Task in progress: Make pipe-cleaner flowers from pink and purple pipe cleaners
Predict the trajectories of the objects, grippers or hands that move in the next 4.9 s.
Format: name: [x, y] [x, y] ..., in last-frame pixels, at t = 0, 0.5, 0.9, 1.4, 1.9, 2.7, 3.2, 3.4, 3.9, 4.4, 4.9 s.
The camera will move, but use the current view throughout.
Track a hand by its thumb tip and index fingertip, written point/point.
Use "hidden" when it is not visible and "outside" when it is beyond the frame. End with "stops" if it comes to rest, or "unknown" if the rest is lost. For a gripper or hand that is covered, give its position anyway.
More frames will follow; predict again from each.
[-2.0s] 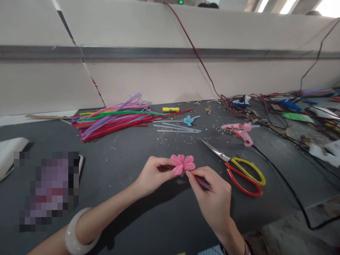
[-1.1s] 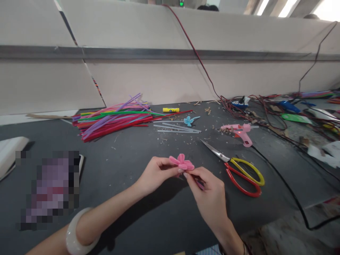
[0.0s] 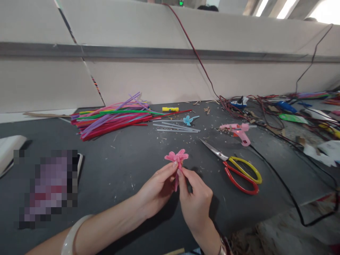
pink pipe-cleaner flower: [177, 158] [177, 156] [179, 160] [177, 159] [176, 156] [176, 160] [183, 166] [182, 166] [177, 160] [178, 161] [174, 156]
left hand: [178, 164]/[180, 167] [179, 162]/[181, 166] [182, 168]/[184, 167] [180, 164]/[180, 170] [180, 164]/[181, 166] [181, 165]/[183, 169] [185, 172]/[187, 177] [185, 172]/[187, 178] [183, 167]/[185, 168] [183, 169]/[185, 168] [181, 164]/[182, 161]
right hand: [181, 176]/[176, 171] [184, 175]/[181, 168] [185, 170]/[180, 177] [188, 178]/[184, 172] [186, 176]/[180, 176] [187, 182]/[183, 177] [192, 177]/[189, 177] [193, 178]/[189, 176] [188, 182]/[184, 182] [188, 179]/[186, 179] [191, 174]/[192, 175]

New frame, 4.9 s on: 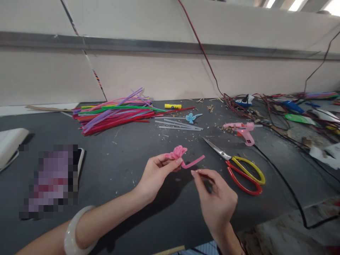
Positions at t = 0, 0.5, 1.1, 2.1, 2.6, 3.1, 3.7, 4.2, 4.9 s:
pink pipe-cleaner flower: [177, 154] [182, 159] [183, 159] [174, 153] [173, 152] [174, 149] [171, 146] [172, 148] [167, 147]
light blue pipe-cleaner flower: [191, 118] [191, 118] [191, 118] [190, 117] [224, 115] hidden hidden hidden hidden
left hand: [183, 162]/[185, 158] [187, 167]/[188, 167] [187, 168]/[187, 168] [177, 155]/[177, 157] [177, 156]/[178, 158] [173, 152]/[176, 154] [169, 149]/[171, 147] [172, 154]/[172, 152] [168, 151]/[169, 150]
right hand: [194, 173]/[195, 173] [189, 175]/[184, 179] [189, 174]/[184, 180] [197, 116]/[193, 116] [230, 135]/[232, 142] [225, 125]/[222, 123] [180, 140]/[176, 143] [173, 146]/[173, 144] [175, 148]/[171, 144]

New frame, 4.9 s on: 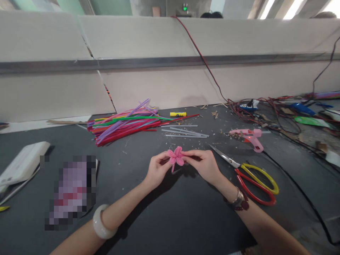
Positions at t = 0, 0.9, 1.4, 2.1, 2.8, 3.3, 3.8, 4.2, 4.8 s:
pink pipe-cleaner flower: [176, 157] [176, 157] [182, 155] [184, 159] [184, 160] [185, 162] [182, 162] [179, 164] [178, 163]
left hand: [177, 161]/[178, 159] [176, 162]/[179, 163] [180, 161]/[183, 158] [181, 164]/[185, 163] [184, 165]/[184, 159] [183, 165]/[185, 170] [183, 166]/[184, 171] [180, 166]/[179, 169] [178, 166]/[178, 168]
right hand: [183, 158]/[179, 153] [185, 161]/[179, 159] [186, 154]/[187, 155] [187, 161]/[192, 162] [187, 160]/[190, 162] [189, 157]/[190, 167] [188, 158]/[191, 169] [185, 160]/[188, 171] [183, 170]/[181, 161]

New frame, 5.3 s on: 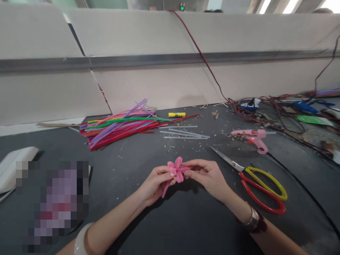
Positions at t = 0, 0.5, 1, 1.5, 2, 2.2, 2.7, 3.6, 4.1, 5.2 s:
pink pipe-cleaner flower: [178, 170] [178, 172] [179, 175] [182, 180] [183, 179] [182, 178] [180, 180] [182, 179] [182, 175] [187, 185]
left hand: [177, 173]/[178, 175] [178, 175]/[178, 177] [179, 179]/[182, 179] [181, 182]/[181, 183] [181, 180]/[182, 183] [180, 180]/[181, 178] [179, 181]/[182, 181] [181, 178]/[183, 180] [181, 179]/[182, 178] [185, 186]/[184, 188]
right hand: [186, 173]/[183, 168] [184, 175]/[182, 185] [184, 181]/[183, 188] [184, 179]/[187, 191] [186, 171]/[187, 182] [186, 171]/[187, 180] [186, 175]/[187, 183] [183, 175]/[190, 184] [184, 172]/[190, 183] [184, 174]/[187, 174]

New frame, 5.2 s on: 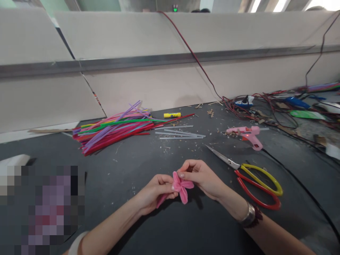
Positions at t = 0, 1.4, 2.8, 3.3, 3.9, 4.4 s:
pink pipe-cleaner flower: [181, 186] [176, 178] [174, 176] [175, 179] [174, 179] [172, 176]
left hand: [180, 187]/[179, 189] [176, 183]/[173, 189] [174, 181]/[181, 184] [174, 184]/[182, 185] [175, 185]/[181, 186] [172, 181]/[179, 183]
right hand: [178, 176]/[181, 175] [184, 163]/[184, 179] [180, 169]/[183, 184] [183, 178]/[181, 172] [184, 180]/[184, 176] [181, 180]/[180, 177]

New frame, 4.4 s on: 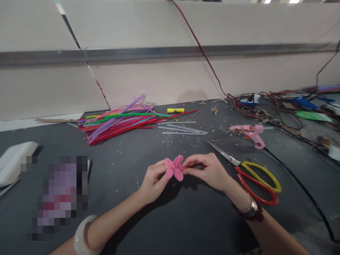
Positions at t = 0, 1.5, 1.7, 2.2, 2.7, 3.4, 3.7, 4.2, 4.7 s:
right hand: [183, 172]/[182, 169] [182, 173]/[185, 170] [182, 171]/[183, 165] [182, 171]/[183, 170] [182, 173]/[180, 158] [181, 172]/[183, 169] [181, 172]/[184, 172] [182, 168]/[179, 162] [185, 169]/[177, 169]

